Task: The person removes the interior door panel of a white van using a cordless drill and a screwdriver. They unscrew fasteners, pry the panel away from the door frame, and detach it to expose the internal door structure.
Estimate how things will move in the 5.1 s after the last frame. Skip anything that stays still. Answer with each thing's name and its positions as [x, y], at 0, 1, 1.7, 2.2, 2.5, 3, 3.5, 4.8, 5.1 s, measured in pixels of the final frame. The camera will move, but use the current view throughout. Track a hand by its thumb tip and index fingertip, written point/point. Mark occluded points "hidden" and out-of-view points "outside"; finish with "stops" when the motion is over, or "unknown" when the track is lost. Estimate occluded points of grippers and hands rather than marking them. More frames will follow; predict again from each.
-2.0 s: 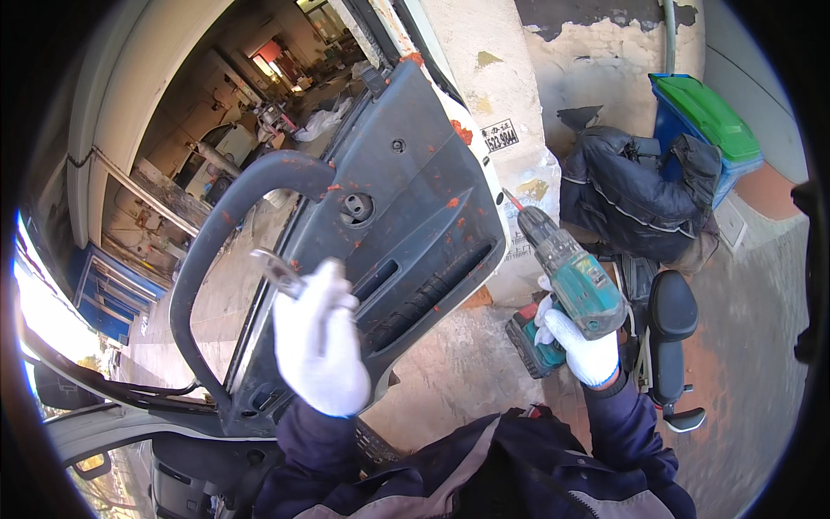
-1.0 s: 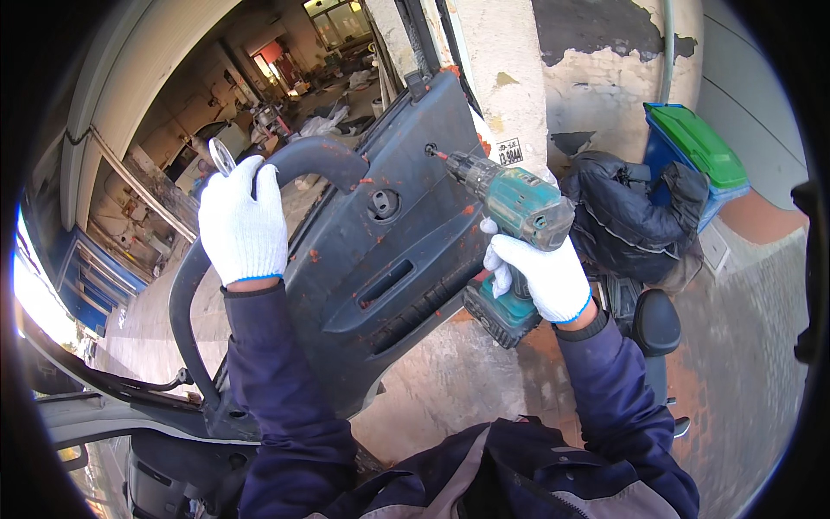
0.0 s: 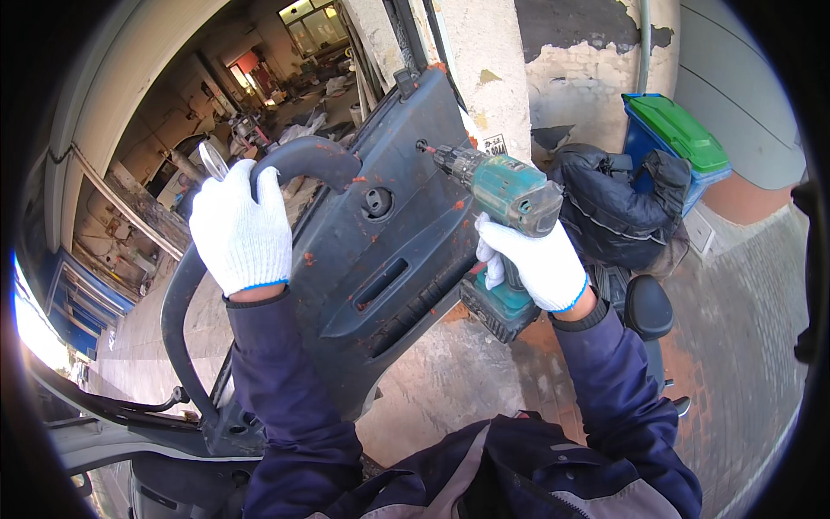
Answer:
teal cordless drill: [507, 189] [512, 191] [513, 190] [520, 187] [520, 189] [524, 184] [513, 194] [511, 188] [512, 181]
right hand: [484, 229]/[479, 227] [494, 220]/[482, 211] [491, 220]/[484, 212] [497, 217]/[490, 211] [495, 218]/[486, 206] [502, 215]/[490, 209] [494, 226]/[483, 213] [487, 221]/[490, 212] [493, 213]/[487, 206]

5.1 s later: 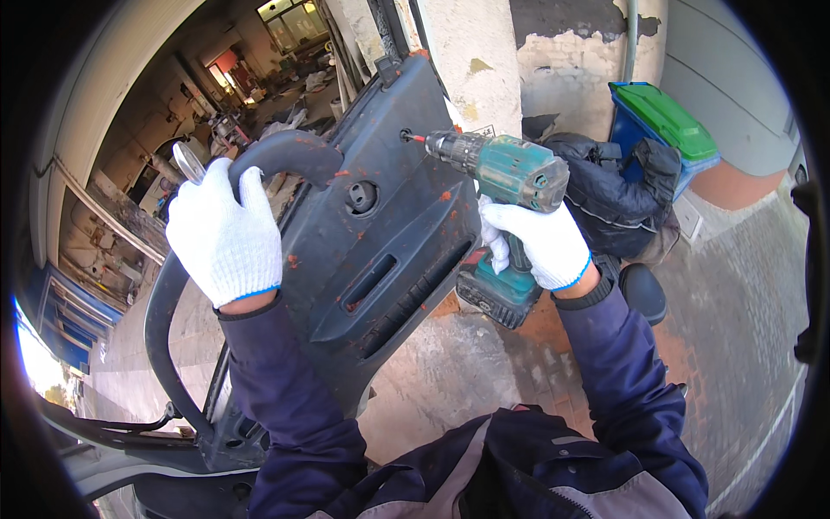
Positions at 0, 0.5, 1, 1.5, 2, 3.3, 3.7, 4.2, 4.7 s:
teal cordless drill: [511, 171] [509, 172] [513, 251] [501, 245] [513, 259] [505, 379] [495, 381] [512, 402] [499, 383]
chrome ratchet wrench: [191, 166] [188, 168] [190, 164] [132, 294] [201, 373] [426, 328] [423, 323] [416, 328] hidden
left hand: [250, 171]/[224, 165] [246, 172]/[223, 163] [240, 178]/[222, 150] [171, 282]/[163, 259] [191, 365]/[171, 352] [428, 369]/[445, 342] [428, 367]/[436, 346] [421, 352]/[428, 356] [429, 310]/[457, 316]
right hand: [491, 206]/[483, 199] [490, 209]/[486, 206] [497, 294]/[491, 266] [510, 296]/[493, 258] [512, 308]/[497, 267] [508, 426]/[510, 371] [495, 427]/[502, 364] [505, 437]/[516, 388] [492, 392]/[493, 356]

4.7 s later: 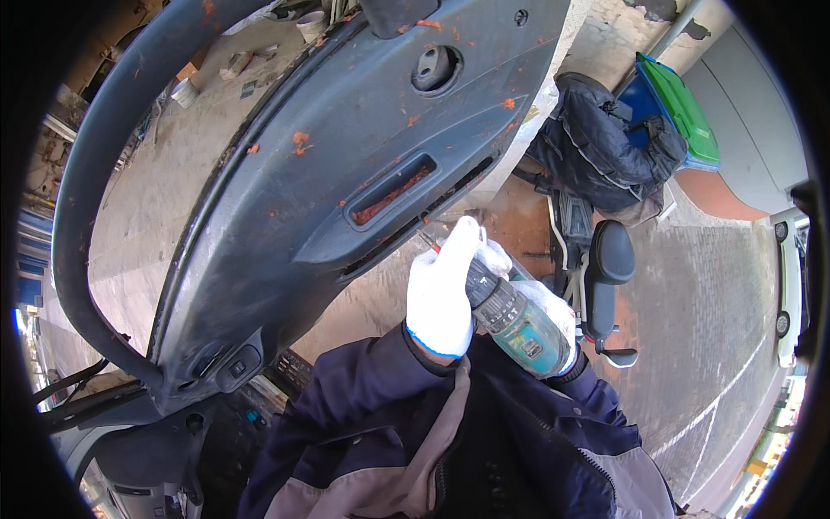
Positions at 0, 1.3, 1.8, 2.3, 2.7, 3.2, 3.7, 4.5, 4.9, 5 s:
teal cordless drill: [521, 331] [567, 306] [570, 313] [572, 313] [572, 311] [572, 316] [573, 318] [562, 311] [560, 298] [563, 297]
chrome ratchet wrench: hidden [485, 285] [490, 293] [483, 284] [487, 288] [494, 298] [495, 300] hidden hidden hidden
left hand: [467, 236]/[496, 249] [480, 242]/[499, 235] [474, 244]/[491, 239] [464, 238]/[484, 236] [470, 238]/[490, 238] [478, 246]/[496, 245] [479, 247]/[497, 244] [523, 274]/[538, 251] [524, 242]/[543, 243] [526, 241]/[544, 244]
right hand: [496, 332]/[503, 293] [524, 334]/[548, 280] [524, 339]/[538, 291] [524, 338]/[541, 290] [524, 338]/[541, 289] [524, 335]/[538, 295] [527, 334]/[541, 297] [525, 337]/[539, 287] [530, 327]/[530, 284] [531, 326]/[531, 284]

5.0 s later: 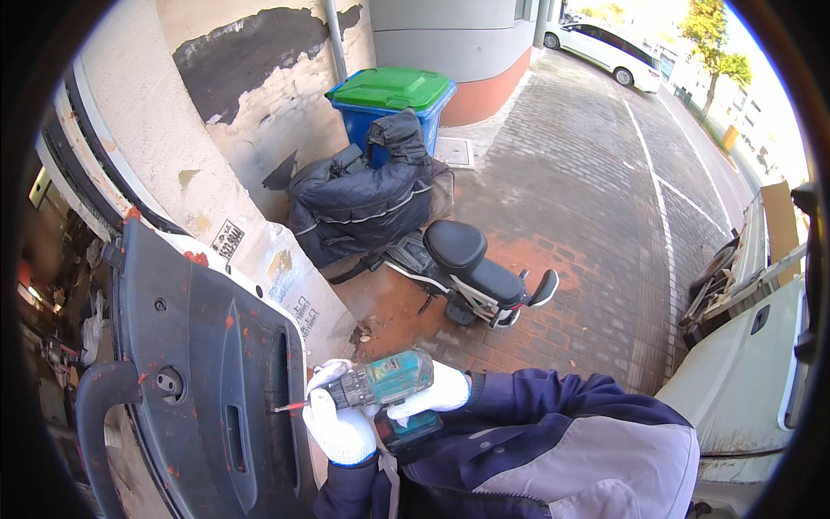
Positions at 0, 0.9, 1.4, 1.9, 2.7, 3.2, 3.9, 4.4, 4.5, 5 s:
teal cordless drill: [389, 379] [388, 376] [393, 381] [394, 388] [406, 364] [342, 313] [245, 344] [241, 358] [251, 351] [241, 358]
chrome ratchet wrench: hidden hidden hidden hidden [338, 426] outside hidden hidden hidden hidden
left hand: [313, 394]/[338, 370] [305, 378]/[330, 367] [312, 380]/[331, 380] [305, 392]/[330, 396] [318, 422]/[319, 398] outside outside/[295, 501] [320, 503]/[297, 485] stops
right hand: [394, 418]/[368, 392] [391, 411]/[374, 401] [394, 416]/[380, 405] [394, 424]/[380, 413] [416, 402]/[385, 384] [367, 357]/[329, 329] [285, 353]/[243, 346] [285, 371]/[252, 368] [294, 357]/[259, 359] [263, 366]/[239, 344]

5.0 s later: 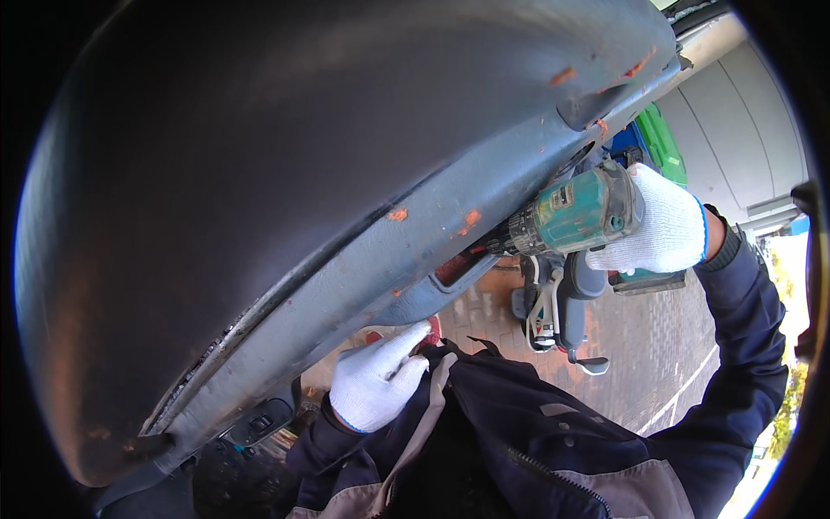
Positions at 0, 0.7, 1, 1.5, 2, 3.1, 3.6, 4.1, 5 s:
teal cordless drill: [577, 211] [575, 215] [569, 216] [561, 226] [558, 222] [551, 225] [552, 222] [556, 220] [628, 252]
left hand: [418, 362]/[420, 324] [420, 364]/[423, 326] [422, 364]/[428, 329] [431, 358]/[442, 324] [436, 352]/[447, 319] [433, 355]/[445, 323] [426, 356]/[436, 325] [430, 360]/[439, 328] [419, 341]/[419, 303]
right hand: [620, 258]/[573, 196] [610, 275]/[592, 239] [596, 262]/[581, 240] [604, 266]/[588, 248] [586, 275]/[584, 248] [579, 280]/[568, 240] [592, 256]/[576, 229] [592, 265]/[567, 245] [634, 288]/[605, 241]

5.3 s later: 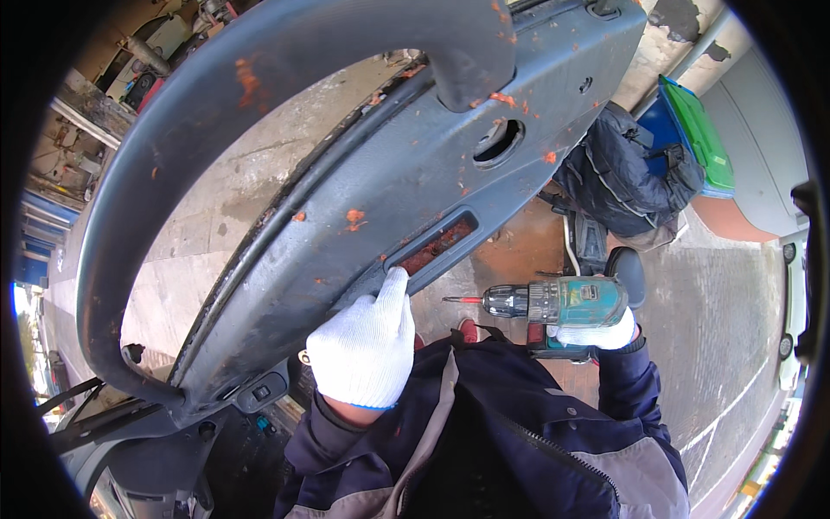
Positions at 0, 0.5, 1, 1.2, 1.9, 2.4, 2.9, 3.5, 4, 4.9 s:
teal cordless drill: [571, 302] [569, 294] [581, 298] [573, 301] [411, 383] [278, 489] [258, 473] [265, 473] [265, 473] hidden
chrome ratchet wrench: [307, 357] [300, 348] [311, 356] [320, 424] [342, 515] outside outside outside outside hidden
long black-handled screwdriver: hidden hidden hidden hidden hidden hidden hidden hidden [320, 439] [574, 284]
left hand: [399, 304]/[395, 271] [384, 291]/[378, 283] [373, 288]/[371, 284] [374, 329]/[382, 314] [369, 461]/[365, 468] outside outside outside outside [391, 409]/[382, 396]
right hand: [570, 325]/[553, 290] [553, 324]/[538, 296] [565, 327]/[550, 298] [562, 333]/[548, 305] [447, 379]/[428, 365] [300, 464]/[289, 461] [262, 453]/[256, 451] [296, 456]/[288, 447] [340, 438]/[340, 438] [598, 341]/[599, 295]

